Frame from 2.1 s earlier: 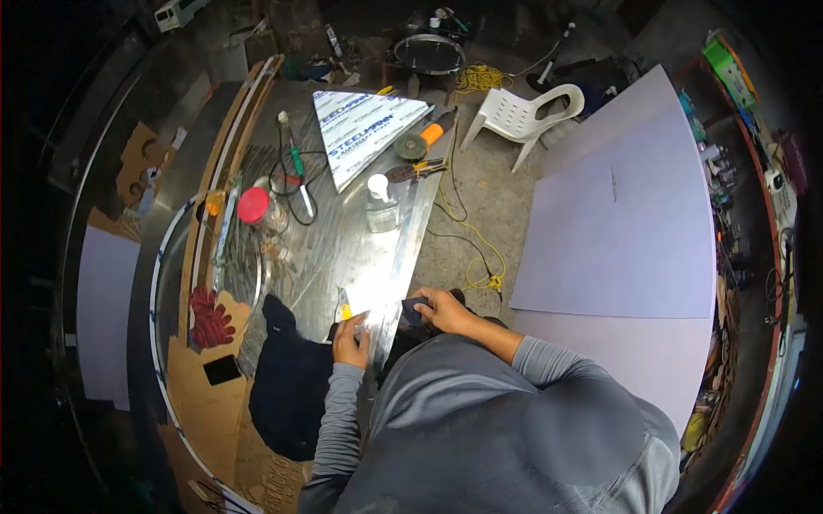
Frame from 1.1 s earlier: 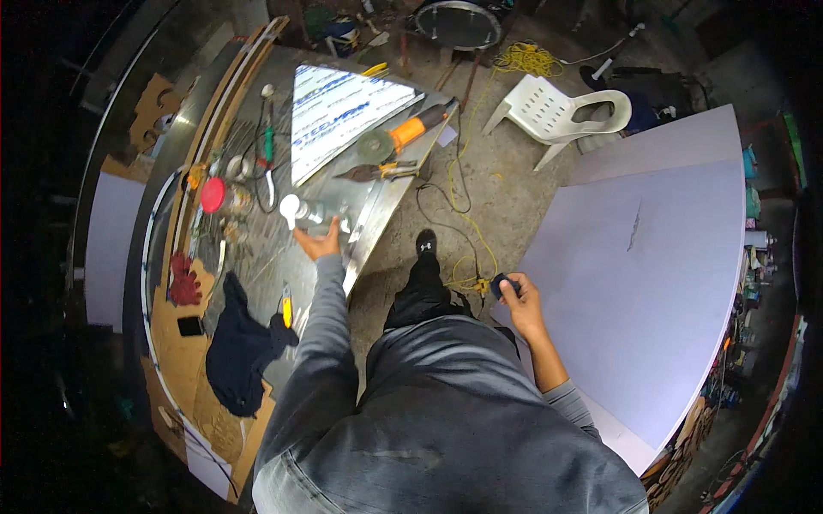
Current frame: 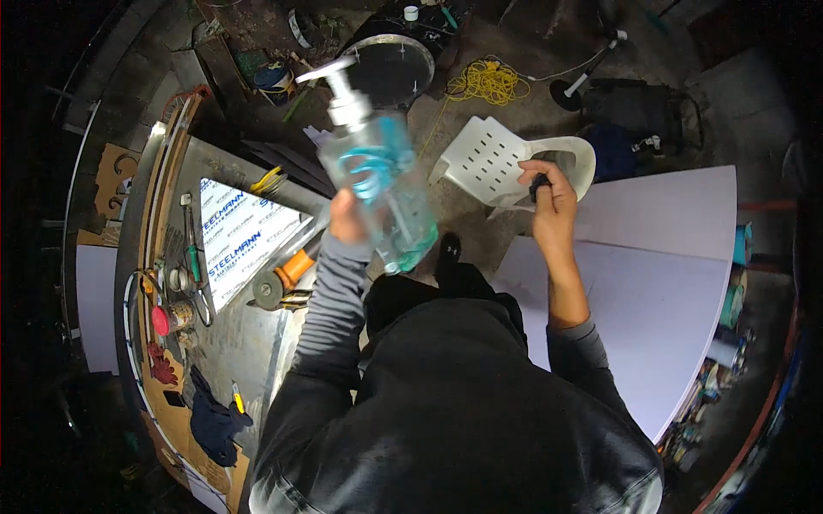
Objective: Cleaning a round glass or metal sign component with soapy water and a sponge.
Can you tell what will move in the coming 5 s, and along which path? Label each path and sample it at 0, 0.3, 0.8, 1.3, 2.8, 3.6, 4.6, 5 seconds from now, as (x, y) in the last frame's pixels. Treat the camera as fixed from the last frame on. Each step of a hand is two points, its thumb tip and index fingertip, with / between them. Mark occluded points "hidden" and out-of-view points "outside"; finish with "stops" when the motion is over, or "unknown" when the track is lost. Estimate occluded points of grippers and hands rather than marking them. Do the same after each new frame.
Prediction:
clear pump soap bottle: (377, 184) (401, 152) (416, 104) (427, 94) (416, 53) (419, 58) (412, 43) (415, 53)
small dark scrubbing sponge: (539, 186) (556, 158) (513, 82) hidden hidden hidden hidden hidden
left hand: (340, 193)/(375, 163) (374, 170)/(385, 148) (383, 113)/(415, 110) (432, 100)/(428, 105) (426, 65)/(412, 84) (427, 65)/(412, 86) (423, 55)/(408, 70) (430, 68)/(413, 82)
right hand: (542, 189)/(524, 169) (561, 158)/(542, 140) (499, 79)/(485, 68) (437, 51)/(443, 39) (401, 34)/(406, 37) (402, 39)/(409, 37) (397, 19)/(403, 20) (399, 28)/(408, 28)

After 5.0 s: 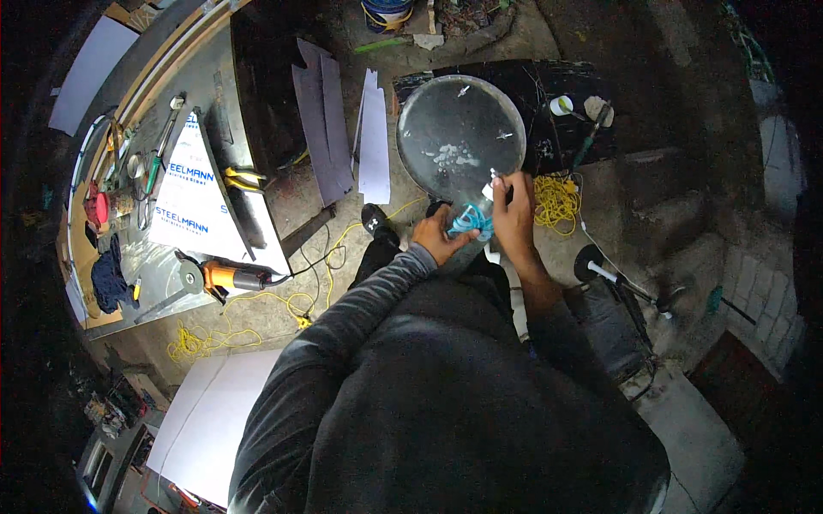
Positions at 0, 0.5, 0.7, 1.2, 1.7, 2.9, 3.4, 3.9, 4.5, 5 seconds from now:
clear pump soap bottle: (469, 231) (470, 226) (472, 226) (472, 229) (478, 227) (478, 218) (478, 216) (476, 216) (476, 214) (451, 182)
left hand: (475, 234)/(452, 213) (474, 233)/(451, 211) (475, 231)/(453, 212) (480, 234)/(455, 214) (484, 234)/(460, 206) (483, 229)/(456, 205) (482, 226)/(455, 202) (484, 226)/(459, 205) (484, 224)/(457, 197) (456, 213)/(435, 188)
right hand: (501, 174)/(508, 182) (497, 168)/(505, 173) (498, 171)/(507, 175) (504, 173)/(514, 179) (508, 175)/(517, 179) (508, 170)/(516, 174) (501, 173)/(511, 176) (510, 169)/(519, 174) (512, 169)/(518, 171) (523, 148)/(524, 134)

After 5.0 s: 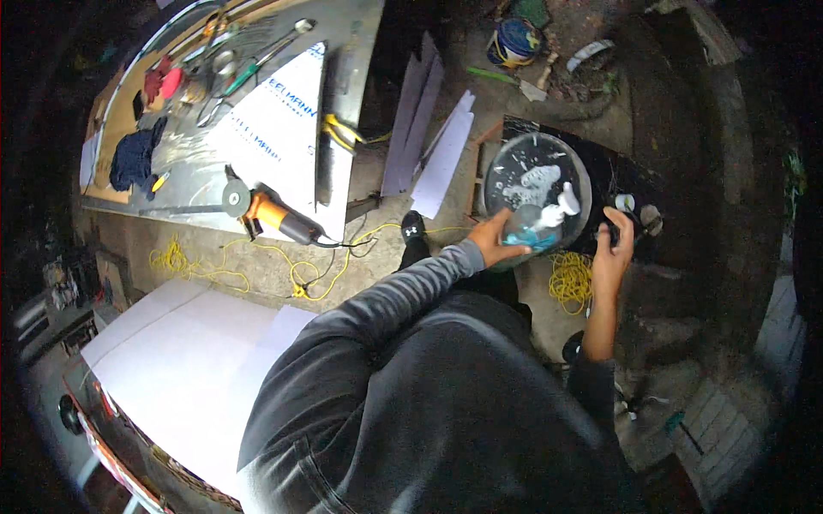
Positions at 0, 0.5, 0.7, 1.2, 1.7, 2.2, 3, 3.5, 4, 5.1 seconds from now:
clear pump soap bottle: (534, 229) (319, 189) (311, 179) (311, 183) (328, 181) stops
small dark scrubbing sponge: (611, 234) (551, 243) (559, 253) (578, 226) (560, 171) (547, 158) (558, 154) (536, 163) (555, 157) (566, 150)
left hand: (524, 256)/(510, 227) (335, 199)/(307, 189) (333, 184)/(302, 179) (322, 194)/(293, 194) (425, 204)/(415, 196) (440, 171)/(437, 167) (453, 168)/(454, 167) (482, 174)/(481, 163) stops
right hand: (603, 227)/(608, 216) (547, 238)/(550, 232) (546, 241)/(551, 244) (570, 221)/(576, 216) (563, 171)/(565, 167) (555, 164)/(557, 157) (556, 156)/(557, 150) (538, 166)/(539, 163) (561, 162)/(560, 155) (568, 147)/(573, 143)

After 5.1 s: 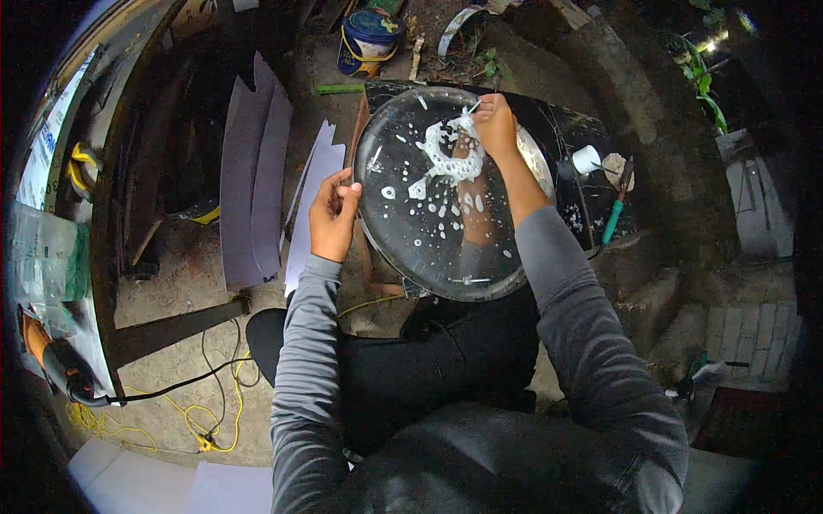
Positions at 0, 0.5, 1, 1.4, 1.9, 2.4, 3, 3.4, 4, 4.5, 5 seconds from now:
small dark scrubbing sponge: (477, 116) (458, 136) (388, 155) (383, 166) (389, 157) (463, 179) (444, 122) (410, 104) (386, 123) (451, 93) (490, 125)
right hand: (479, 109)/(483, 100) (464, 124)/(457, 120) (396, 152)/(391, 145) (383, 168)/(386, 156) (393, 165)/(387, 156) (477, 181)/(469, 170) (442, 120)/(435, 112) (412, 105)/(410, 101) (392, 127)/(382, 122) (448, 100)/(448, 97) (499, 123)/(499, 122)

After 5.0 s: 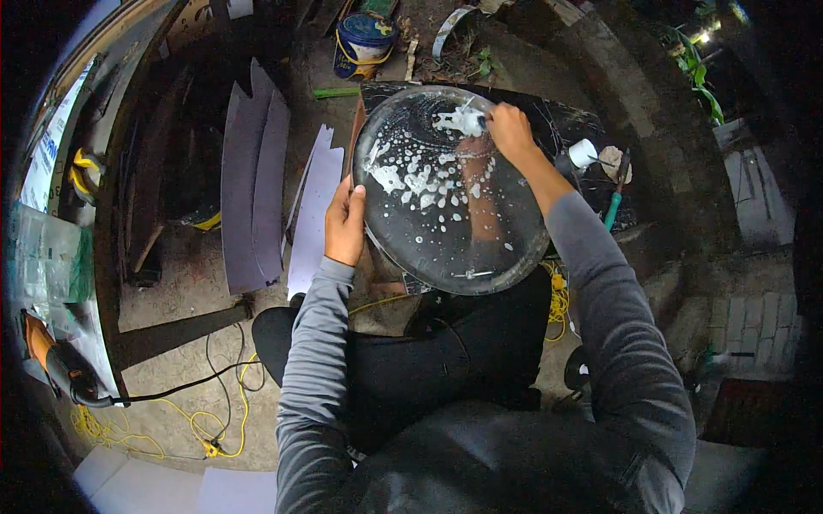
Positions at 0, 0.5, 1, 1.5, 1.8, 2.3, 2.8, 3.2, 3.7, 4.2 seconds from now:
small dark scrubbing sponge: (485, 122) (494, 116) (492, 120) (453, 132) (462, 118) (457, 123) (462, 177) (398, 194) (373, 212) (368, 207)
right hand: (494, 120)/(493, 118) (500, 116)/(497, 115) (494, 122)/(496, 118) (462, 132)/(454, 126) (470, 120)/(468, 119) (469, 126)/(461, 121) (477, 175)/(468, 169) (407, 196)/(401, 186) (381, 220)/(372, 214) (387, 216)/(368, 206)

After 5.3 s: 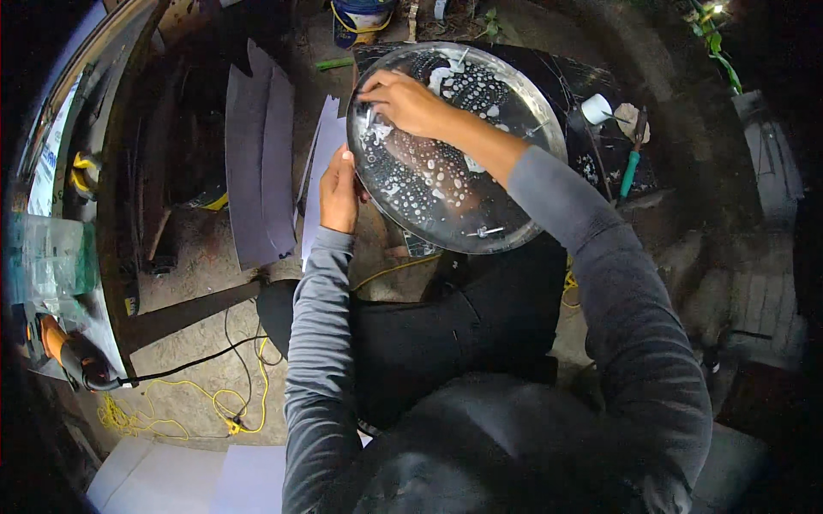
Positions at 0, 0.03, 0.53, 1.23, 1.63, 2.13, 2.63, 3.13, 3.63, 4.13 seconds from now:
clear pump soap bottle: (54, 256) (54, 256) (54, 256) (54, 256) (54, 256) (54, 256) (54, 256) (32, 251) (371, 101) (470, 129)
small dark scrubbing sponge: (368, 99) (368, 101) (420, 211) (383, 195) (431, 220) (460, 189) (490, 187) (517, 165) (555, 222) (555, 222)
left hand: (345, 151)/(358, 140) (344, 151)/(358, 140) (343, 151)/(356, 140) (339, 148)/(353, 136) (336, 148)/(351, 137) (335, 152)/(351, 142) (148, 290)/(100, 320) unknown
right hand: (385, 108)/(366, 100) (383, 112)/(364, 104) (438, 228)/(429, 226) (389, 203)/(389, 199) (450, 234)/(449, 233) (466, 176)/(460, 176) (501, 180)/(496, 175) (509, 160)/(510, 150) (415, 46)/(429, 9) (540, 106)/(525, 86)

